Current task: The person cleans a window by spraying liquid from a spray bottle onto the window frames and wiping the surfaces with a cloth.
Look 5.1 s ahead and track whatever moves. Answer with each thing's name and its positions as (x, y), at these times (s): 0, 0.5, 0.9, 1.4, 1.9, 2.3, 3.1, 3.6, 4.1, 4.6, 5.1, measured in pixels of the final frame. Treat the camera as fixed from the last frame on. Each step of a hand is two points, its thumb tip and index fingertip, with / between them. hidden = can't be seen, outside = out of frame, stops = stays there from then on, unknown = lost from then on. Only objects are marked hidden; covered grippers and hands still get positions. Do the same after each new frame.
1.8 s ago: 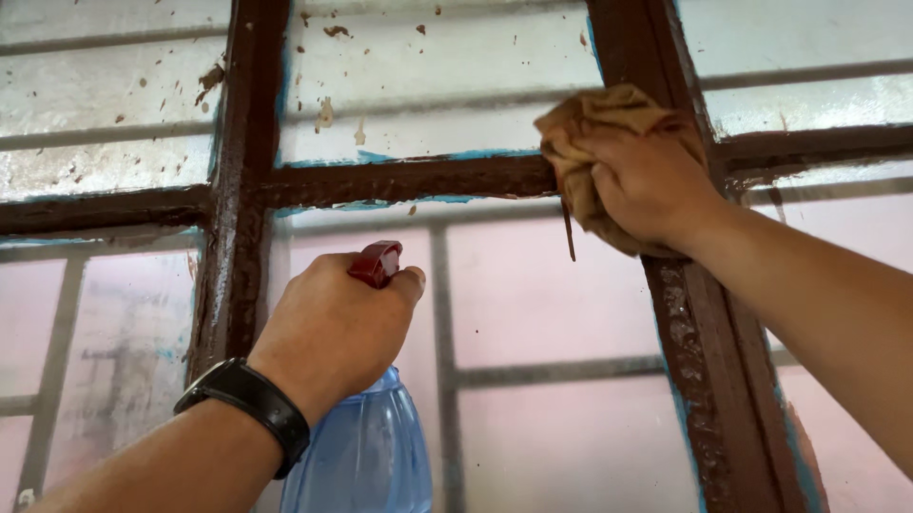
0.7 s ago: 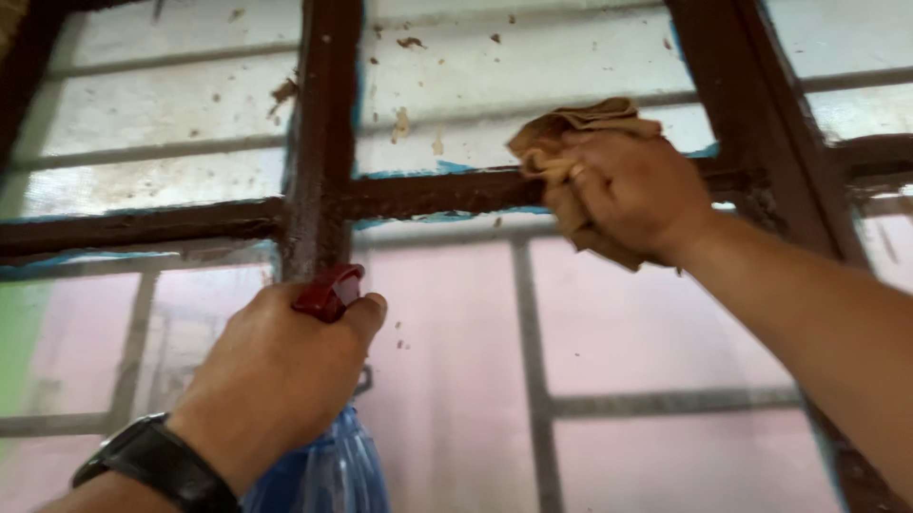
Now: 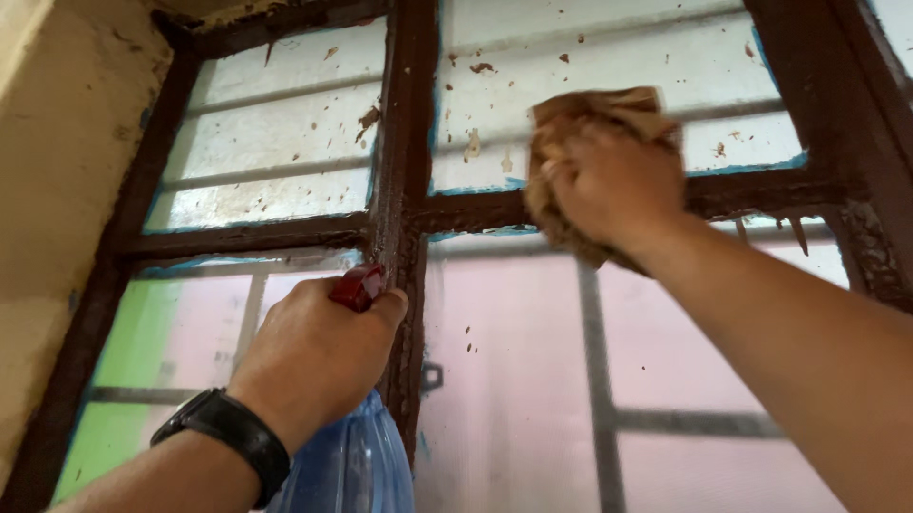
blue spray bottle with red trigger head: (347, 442) (334, 445) (316, 424) (256, 393) (238, 393) (231, 395) (222, 412) (214, 406) (230, 398) (281, 399) (325, 400)
tan cleaning cloth: (599, 168) (614, 173) (620, 162) (539, 168) (471, 174) (470, 178) (457, 198) (457, 175) (460, 215) (560, 196) (663, 197)
left hand: (395, 293)/(365, 336) (380, 297)/(346, 352) (363, 283)/(335, 315) (307, 269)/(283, 303) (285, 274)/(265, 298) (276, 275)/(253, 300) (268, 287)/(249, 322) (259, 279)/(240, 311) (274, 269)/(260, 299) (329, 270)/(304, 303) (378, 262)/(346, 299)
right hand: (554, 163)/(556, 140) (556, 175)/(579, 146) (572, 147)/(579, 163) (497, 155)/(504, 133) (446, 178)/(445, 188) (450, 190)/(436, 172) (436, 203)/(427, 173) (428, 176)/(433, 161) (448, 214)/(458, 197) (522, 187)/(504, 180) (635, 189)/(607, 177)

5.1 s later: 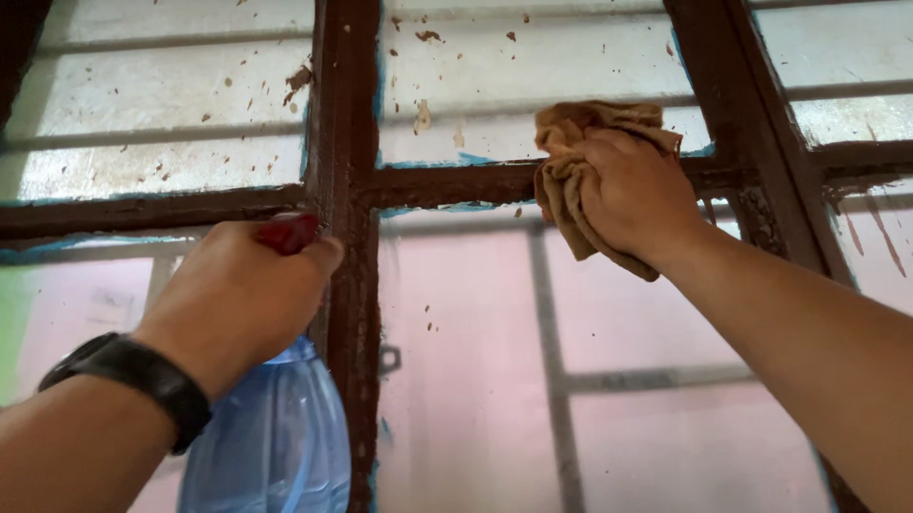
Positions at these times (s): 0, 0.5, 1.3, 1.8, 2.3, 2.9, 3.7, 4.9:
blue spray bottle with red trigger head: (274, 396) (416, 386) (577, 424) (576, 457) (597, 484) (691, 505) outside outside
tan cleaning cloth: (602, 178) (671, 173) (740, 235) (761, 251) (774, 253) (769, 237) (773, 266) (800, 335)
left hand: (330, 240)/(290, 282) (462, 235)/(419, 273) (614, 265)/(567, 304) (607, 295)/(573, 344) (612, 315)/(578, 358) (689, 331)/(652, 371) (712, 355)/(678, 388) (708, 444)/(687, 474)
right hand: (579, 169)/(551, 157) (645, 176)/(631, 170) (711, 232)/(700, 190) (749, 261)/(733, 218) (748, 269)/(748, 206) (738, 255)/(737, 197) (751, 293)/(731, 234) (771, 352)/(758, 290)

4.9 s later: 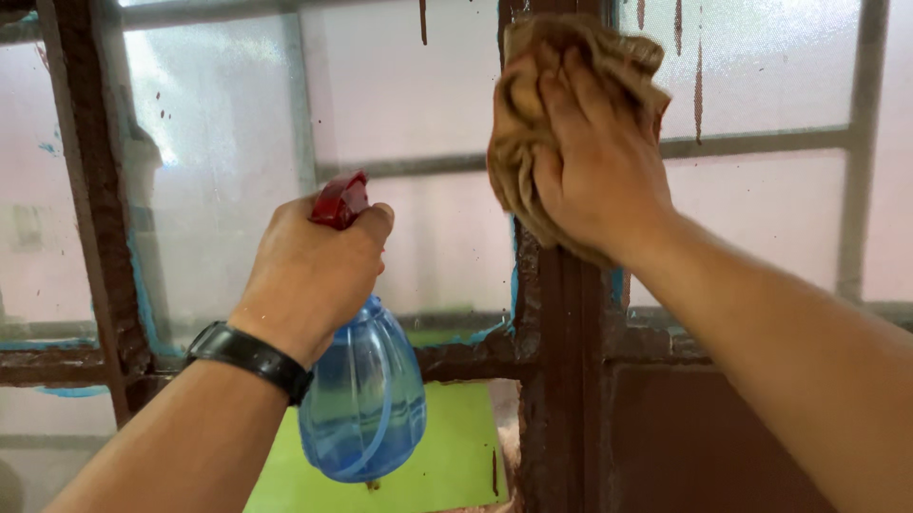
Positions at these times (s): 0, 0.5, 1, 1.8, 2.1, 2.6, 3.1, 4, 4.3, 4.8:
blue spray bottle with red trigger head: (359, 356) (372, 386) (392, 417) (412, 428) (417, 453) (423, 458) outside outside outside outside
tan cleaning cloth: (573, 131) (571, 160) (567, 205) (560, 206) (563, 202) (559, 220) (565, 270) (572, 271) (573, 268) (578, 291)
left hand: (383, 215)/(375, 241) (395, 246)/(388, 256) (407, 282)/(402, 304) (420, 280)/(416, 306) (434, 310)/(432, 337) (450, 308)/(436, 341) (456, 375)/(444, 383) (452, 397)/(447, 413) (452, 418)/(445, 431) (440, 443)/(430, 447)
right hand: (535, 148)/(549, 83) (536, 180)/(545, 110) (529, 235)/(542, 159) (526, 235)/(539, 161) (528, 237)/(531, 163) (528, 251)/(536, 180) (537, 297)/(543, 226) (538, 282)/(552, 224) (539, 294)/(544, 239) (546, 319)/(553, 258)

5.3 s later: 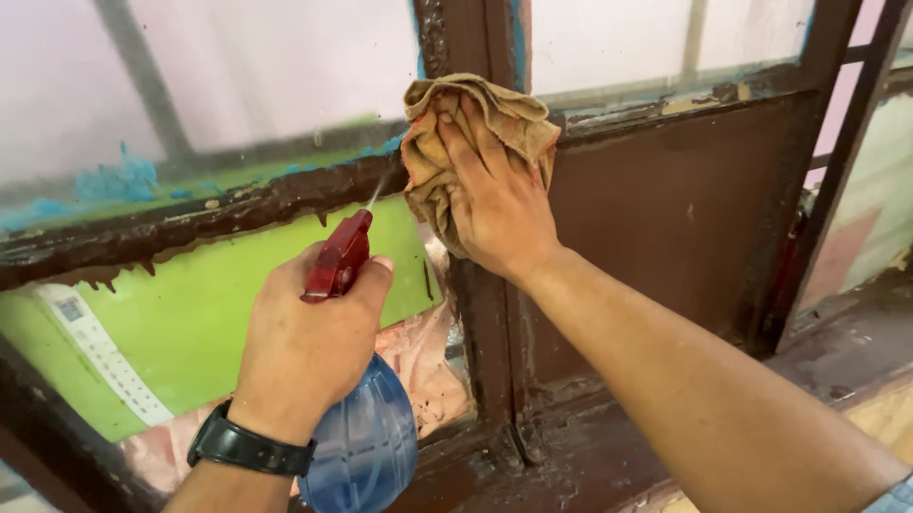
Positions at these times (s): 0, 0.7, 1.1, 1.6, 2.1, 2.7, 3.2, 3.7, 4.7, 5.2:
blue spray bottle with red trigger head: (359, 405) (418, 389) (412, 380) (405, 374) (404, 383) (395, 399) (407, 401) (412, 422) (432, 473) (443, 496)
tan cleaning cloth: (476, 160) (471, 154) (465, 128) (471, 162) (474, 188) (487, 118) (490, 157) (478, 212) (490, 251) (489, 252)
left hand: (378, 261)/(364, 266) (425, 262)/(402, 278) (405, 250)/(389, 265) (393, 241)/(377, 262) (391, 250)/(379, 269) (363, 268)/(360, 282) (379, 272)/(372, 288) (382, 300)/(376, 307) (399, 348)/(392, 363) (402, 377)/(398, 380)
right hand: (459, 189)/(448, 121) (450, 185)/(440, 117) (444, 154)/(438, 96) (449, 200)/(431, 144) (465, 216)/(440, 172) (463, 159)/(445, 97) (470, 182)/(453, 134) (459, 246)/(441, 211) (477, 281)/(453, 245) (463, 277)/(447, 240)

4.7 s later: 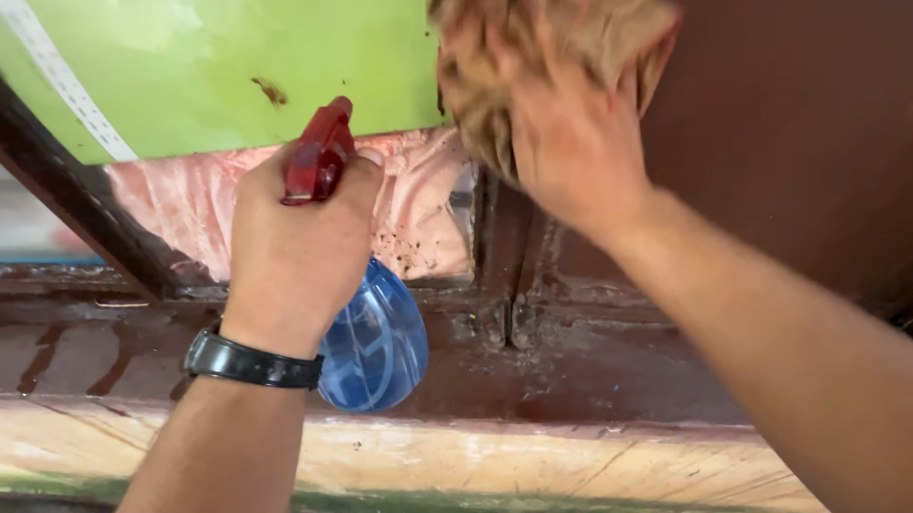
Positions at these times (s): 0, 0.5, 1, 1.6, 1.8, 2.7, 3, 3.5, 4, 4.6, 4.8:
blue spray bottle with red trigger head: (368, 311) (375, 337) (343, 354) (338, 368) (351, 357) (365, 407) (384, 400) (379, 419) (386, 426) (388, 441) (387, 437)
tan cleaning cloth: (549, 68) (550, 76) (546, 91) (535, 131) (529, 129) (534, 125) (527, 148) (522, 208) (544, 189) (532, 245) (540, 234)
left hand: (366, 155)/(361, 174) (365, 193)/(366, 197) (350, 200)/(349, 206) (383, 217)/(369, 224) (391, 204)/(378, 213) (398, 270)/(385, 270) (407, 269)/(397, 266) (402, 293)/(387, 296) (413, 302)/(401, 303) (415, 319)/(404, 316) (417, 319)/(406, 315)
right hand: (518, 112)/(498, 42) (503, 101)/(498, 38) (521, 109)/(509, 46) (527, 160)/(502, 101) (525, 166)/(500, 101) (505, 155)/(495, 92) (508, 182)/(490, 121) (512, 238)/(486, 194) (530, 230)/(511, 181) (518, 255)/(501, 237) (529, 251)/(510, 237)

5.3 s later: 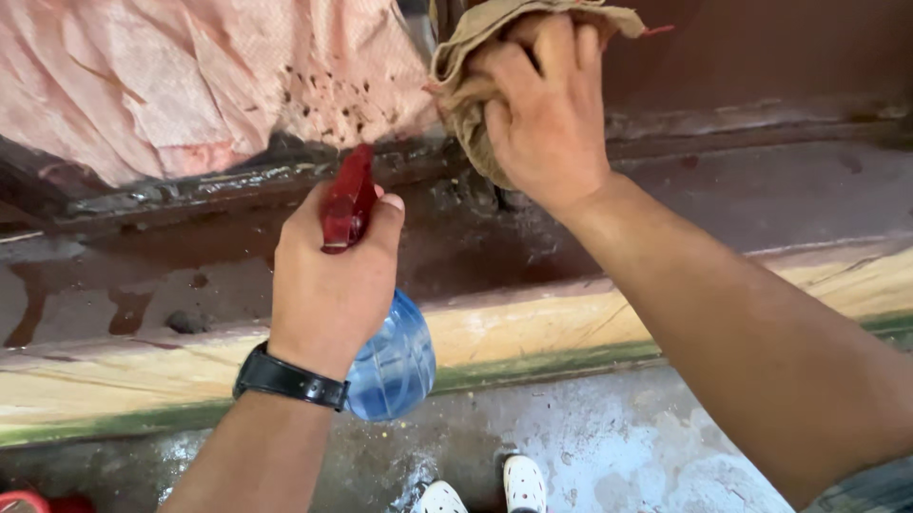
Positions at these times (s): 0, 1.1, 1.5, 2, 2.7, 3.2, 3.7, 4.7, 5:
blue spray bottle with red trigger head: (385, 335) (375, 338) (335, 307) (319, 258) (351, 173) (342, 56) outside outside outside
tan cleaning cloth: (528, 78) (533, 24) outside outside outside hidden outside outside hidden
left hand: (388, 203)/(374, 206) (382, 195)/(366, 193) (329, 118)/(318, 116) (289, 25)/(287, 51) outside outside outside outside outside
right hand: (507, 109)/(489, 91) (516, 59)/(499, 28) outside outside outside unknown

